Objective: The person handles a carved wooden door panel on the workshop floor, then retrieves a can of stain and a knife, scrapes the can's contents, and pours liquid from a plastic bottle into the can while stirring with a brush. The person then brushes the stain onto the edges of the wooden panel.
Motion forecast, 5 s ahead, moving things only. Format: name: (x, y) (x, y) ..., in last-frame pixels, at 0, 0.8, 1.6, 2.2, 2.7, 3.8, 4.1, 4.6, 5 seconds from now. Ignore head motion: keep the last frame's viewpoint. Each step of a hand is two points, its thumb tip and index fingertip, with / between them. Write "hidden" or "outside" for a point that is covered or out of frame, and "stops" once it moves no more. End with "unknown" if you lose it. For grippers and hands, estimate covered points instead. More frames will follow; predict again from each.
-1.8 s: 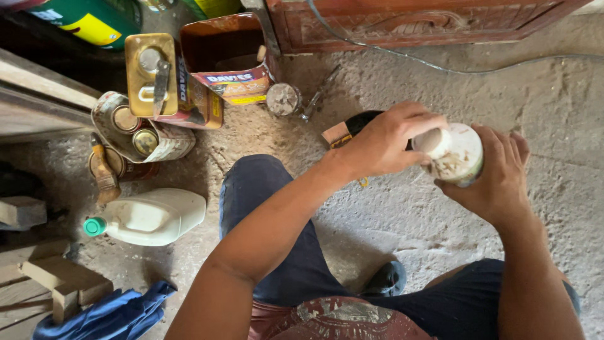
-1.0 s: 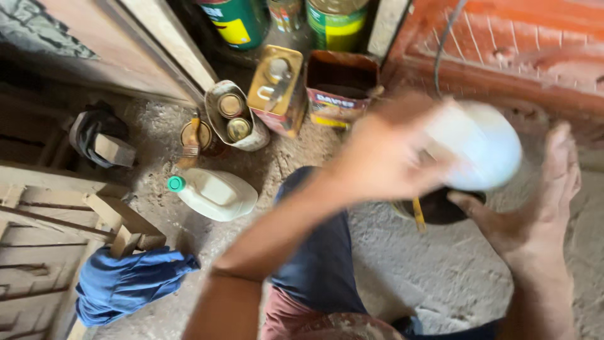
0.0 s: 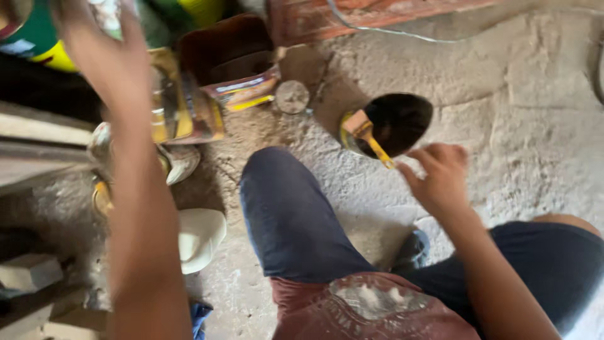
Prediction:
open green and yellow tin can with pinched spout: (389, 126) (409, 131) hidden hidden hidden hidden hidden hidden hidden
yellow-handled paintbrush: (368, 138) (560, 101) hidden hidden hidden hidden hidden hidden hidden
left hand: (127, 14)/outside (374, 141)/(367, 112) unknown
right hand: (400, 166)/(410, 153) (565, 124)/(564, 112) unknown

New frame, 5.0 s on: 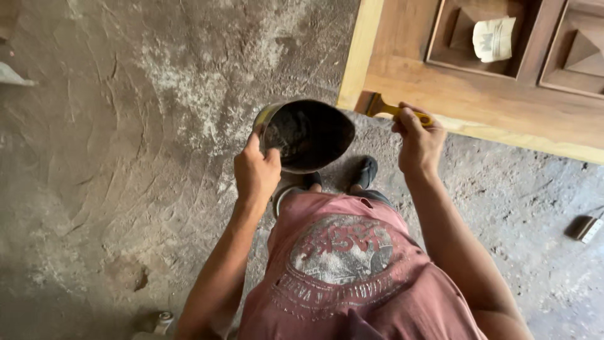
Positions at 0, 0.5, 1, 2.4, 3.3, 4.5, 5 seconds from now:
open green and yellow tin can with pinched spout: (304, 136) (293, 132) (296, 134) (309, 145) (277, 134) (299, 156) (318, 155)
yellow-handled paintbrush: (391, 110) (389, 111) (414, 122) (466, 141) (419, 167) hidden (371, 205)
left hand: (272, 148)/(262, 121) (257, 148)/(253, 121) (260, 148)/(257, 122) (269, 153)/(269, 152) (239, 129)/(244, 99) (275, 149)/(287, 123) (283, 141)/(301, 122)
right hand: (410, 111)/(405, 106) (398, 110)/(397, 105) (420, 121)/(420, 116) (486, 140)/(474, 147) (411, 169)/(418, 163) (288, 167)/(291, 167) (378, 216)/(380, 207)

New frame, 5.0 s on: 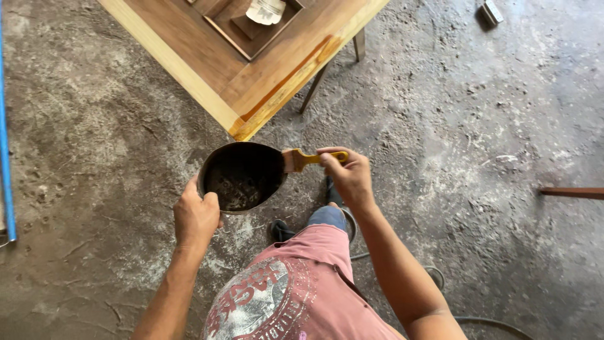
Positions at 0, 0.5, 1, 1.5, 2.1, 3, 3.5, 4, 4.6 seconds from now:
open green and yellow tin can with pinched spout: (243, 177) (218, 181) (205, 203) (201, 204) (198, 211) (200, 208) (204, 185) (175, 153) (144, 127)
yellow-handled paintbrush: (311, 159) (317, 91) (293, 107) (270, 123) (265, 156) (306, 99) (283, 93) (193, 157) (162, 121)
left hand: (207, 196)/(206, 173) (186, 209)/(182, 192) (178, 232)/(175, 219) (173, 234)/(172, 228) (169, 242)/(171, 234) (170, 240)/(172, 229) (176, 215)/(164, 198) (169, 172)/(140, 151) (118, 139)/(98, 123)
right hand: (323, 158)/(318, 153) (329, 93)/(327, 86) (260, 141)/(262, 145) (274, 129)/(268, 116) (272, 160)/(268, 155) (313, 92)/(310, 92) (289, 101)/(287, 95) (215, 165)/(205, 163) (174, 120)/(166, 113)

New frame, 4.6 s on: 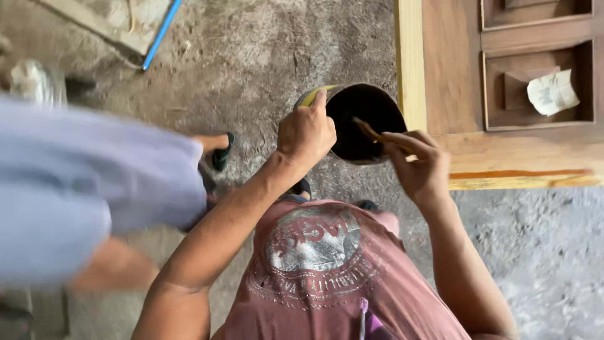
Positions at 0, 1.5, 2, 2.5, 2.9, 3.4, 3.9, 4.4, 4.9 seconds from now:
open green and yellow tin can with pinched spout: (353, 122) (349, 22) (345, 32) (343, 21) outside outside outside outside outside
yellow-handled paintbrush: (377, 138) (347, 140) (390, 165) (387, 165) (387, 76) (376, 45) (378, 74) outside outside
left hand: (325, 116)/(320, 88) outside outside outside outside outside outside outside outside
right hand: (389, 146)/(388, 134) (324, 142)/(334, 142) (372, 159)/(383, 166) (375, 162)/(386, 170) (366, 70)/(379, 78) (366, 60)/(364, 55) (362, 68)/(367, 71) outside outside

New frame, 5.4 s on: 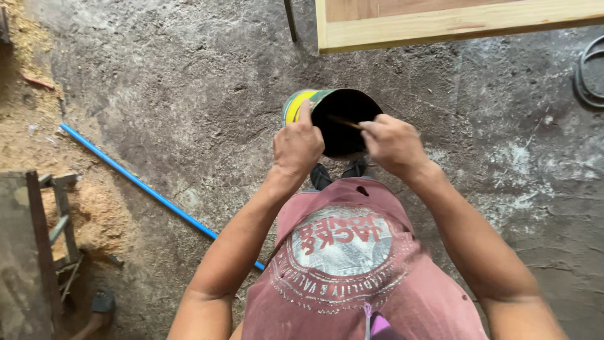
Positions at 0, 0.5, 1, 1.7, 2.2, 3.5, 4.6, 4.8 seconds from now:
open green and yellow tin can with pinched spout: (334, 119) (340, 78) (270, 78) (263, 83) (268, 87) (295, 97) (281, 95) (276, 96)
yellow-handled paintbrush: (351, 124) (435, 75) (333, 70) (329, 77) (432, 62) (368, 61) (447, 45) (441, 47)
left hand: (310, 126)/(303, 98) (298, 78)/(303, 62) (230, 77)/(240, 66) (222, 82)/(234, 69) (226, 84)/(238, 71) (255, 91)/(266, 78) (239, 97)/(248, 77) (237, 97)/(246, 82)
right hand: (367, 134)/(364, 127) (441, 102)/(439, 90) (339, 90)/(342, 83) (325, 102)/(330, 93) (439, 81)/(439, 75) (368, 79)/(369, 71) (469, 43)/(458, 55) (445, 50)/(432, 67)

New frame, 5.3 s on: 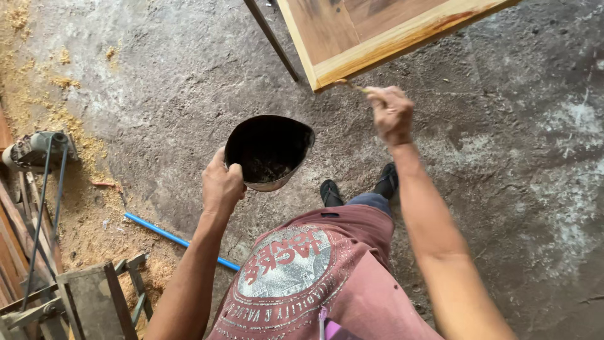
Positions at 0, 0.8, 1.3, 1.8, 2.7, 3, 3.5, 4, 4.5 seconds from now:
open green and yellow tin can with pinched spout: (268, 152) (271, 159) (276, 166) (261, 160) (286, 129) (287, 118) (268, 143) (271, 152) (270, 150)
yellow-handled paintbrush: (360, 89) (349, 95) (318, 94) (290, 165) (367, 136) (383, 132) (358, 90) (389, 77) (335, 107)
left hand: (232, 166)/(237, 147) (238, 174)/(230, 152) (257, 182)/(247, 164) (249, 177)/(236, 153) (260, 143)/(251, 118) (247, 133)/(247, 108) (230, 155)/(239, 138) (232, 166)/(241, 149) (230, 165)/(239, 144)
right hand: (374, 98)/(368, 98) (356, 104)/(354, 101) (319, 108)/(317, 102) (304, 177)/(297, 170) (386, 151)/(386, 148) (395, 153)/(390, 145) (355, 114)/(359, 102) (409, 89)/(402, 87) (337, 131)/(340, 121)

